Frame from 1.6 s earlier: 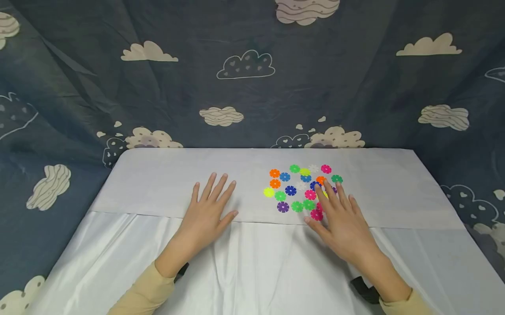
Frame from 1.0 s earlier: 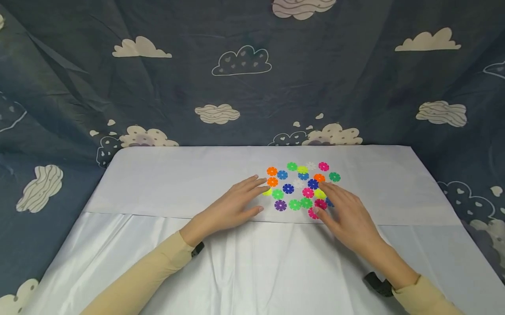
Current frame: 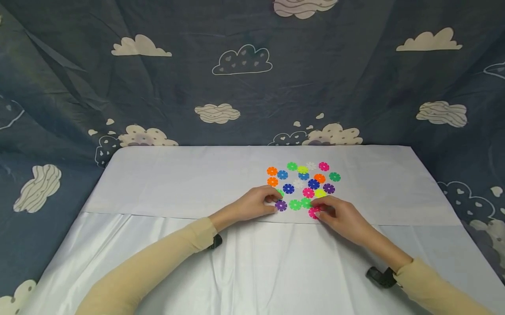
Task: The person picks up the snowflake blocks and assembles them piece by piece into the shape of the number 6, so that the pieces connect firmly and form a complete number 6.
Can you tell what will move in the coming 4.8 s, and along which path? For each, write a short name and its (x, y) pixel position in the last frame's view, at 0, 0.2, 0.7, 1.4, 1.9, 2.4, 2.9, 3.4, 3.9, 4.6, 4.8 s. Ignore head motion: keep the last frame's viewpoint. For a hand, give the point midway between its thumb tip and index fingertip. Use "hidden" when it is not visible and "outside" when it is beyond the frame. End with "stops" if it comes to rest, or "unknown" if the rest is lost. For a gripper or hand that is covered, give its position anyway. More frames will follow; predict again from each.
purple snowflake block: (281, 206) (281, 206) (280, 207) (276, 206) (266, 202) (254, 198) (244, 205) (248, 211) (256, 215) (261, 222) (262, 224)
pink snowflake block: (314, 213) (314, 213) (315, 213) (317, 213) (315, 213) (305, 210) (293, 210) (287, 214) (280, 215) (273, 219) (272, 221)
left hand: (286, 204) (288, 204) (288, 206) (285, 205) (273, 199) (263, 196) (253, 202) (256, 207) (263, 209) (268, 216) (270, 218)
right hand: (320, 210) (319, 212) (319, 214) (321, 215) (320, 211) (310, 209) (300, 207) (294, 209) (287, 212) (282, 219) (280, 220)

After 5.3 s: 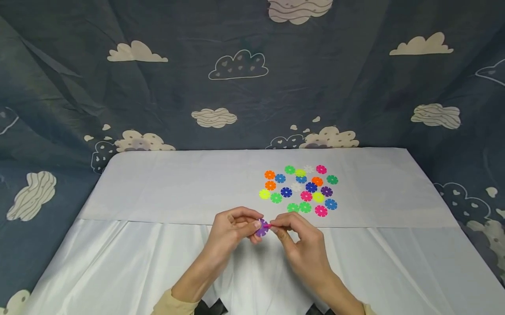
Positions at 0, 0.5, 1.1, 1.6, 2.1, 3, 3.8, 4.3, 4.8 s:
purple snowflake block: (261, 227) (262, 229) (255, 223) (254, 223) (252, 221) (251, 215) (251, 217) (252, 219) (249, 228)
pink snowflake block: (270, 226) (270, 223) (263, 216) (262, 216) (261, 213) (261, 210) (261, 214) (260, 216) (253, 221)
pink snowflake block: (320, 210) (320, 210) (320, 210) (320, 210) (323, 210) (297, 209) (272, 212) (269, 212) (260, 211)
left hand: (269, 219) (269, 219) (262, 215) (261, 214) (260, 212) (258, 210) (259, 212) (261, 214) (265, 213)
right hand: (278, 227) (278, 221) (312, 210) (325, 211) (326, 212) (304, 207) (279, 210) (277, 211) (266, 208)

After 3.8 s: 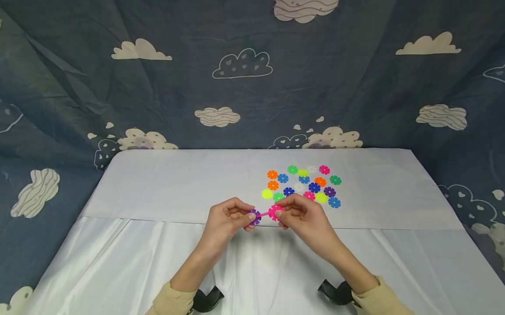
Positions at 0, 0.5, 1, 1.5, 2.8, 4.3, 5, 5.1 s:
purple snowflake block: (254, 217) (255, 219) (251, 228) (251, 232) (243, 228) (246, 234) (245, 237) (245, 238)
pink snowflake block: (264, 214) (263, 216) (256, 221) (257, 223) (246, 218) (249, 223) (248, 226) (249, 228)
pink snowflake block: (275, 213) (273, 212) (263, 211) (262, 211) (248, 206) (254, 213) (253, 216) (254, 218)
green snowflake block: hidden hidden hidden hidden (295, 209) (266, 208) (263, 210) (262, 212)
right hand: (282, 210) (280, 211) (269, 208) (272, 208) (301, 209) (276, 209) (271, 212) (270, 214)

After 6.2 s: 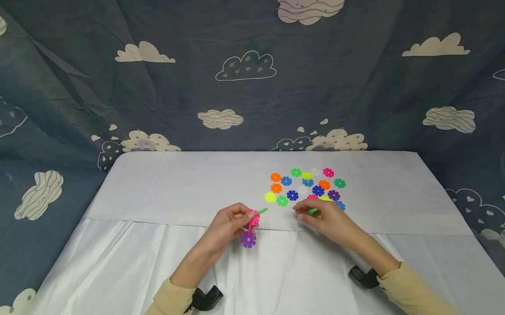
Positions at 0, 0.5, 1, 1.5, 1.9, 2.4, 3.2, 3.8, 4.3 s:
green snowflake block: (312, 212) (312, 212) (313, 214) (313, 213) (306, 210) (291, 212) (275, 217) (271, 215) (268, 211)
right hand: (302, 215) (318, 213) (319, 213) (319, 213) (312, 208) (296, 208) (282, 213) (278, 213) (274, 208)

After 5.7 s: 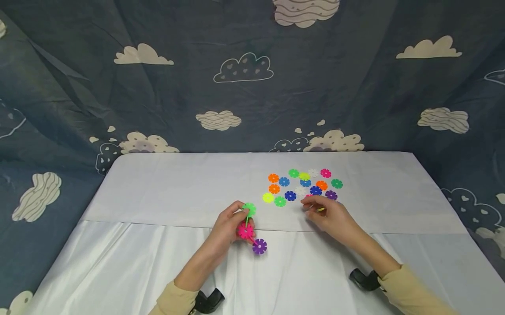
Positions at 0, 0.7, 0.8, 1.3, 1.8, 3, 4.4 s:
purple snowflake block: (260, 247) (258, 247) (259, 246) (258, 246) (257, 248) (257, 253) (263, 258)
green snowflake block: (249, 210) (248, 209) (248, 209) (249, 208) (249, 209) (254, 213) (256, 218)
yellow snowflake block: (320, 209) (320, 209) (320, 208) (319, 207) (315, 207) (271, 208) (262, 211)
right hand: (310, 209) (328, 207) (328, 207) (325, 207) (321, 205) (280, 208) (271, 213)

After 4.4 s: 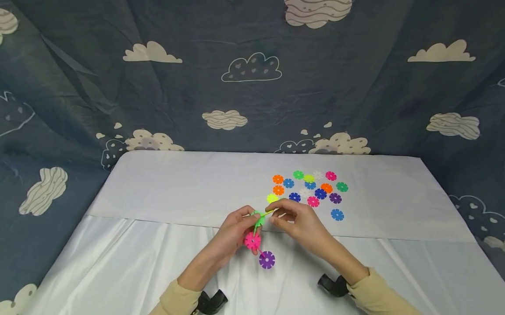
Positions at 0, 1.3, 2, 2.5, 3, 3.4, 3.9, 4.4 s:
green snowflake block: hidden (284, 203) (287, 209) (285, 207) (277, 208) (274, 211) (272, 210) (266, 205)
right hand: (276, 214) (290, 202) (293, 209) (292, 206) (285, 205) (282, 209) (279, 207) (272, 203)

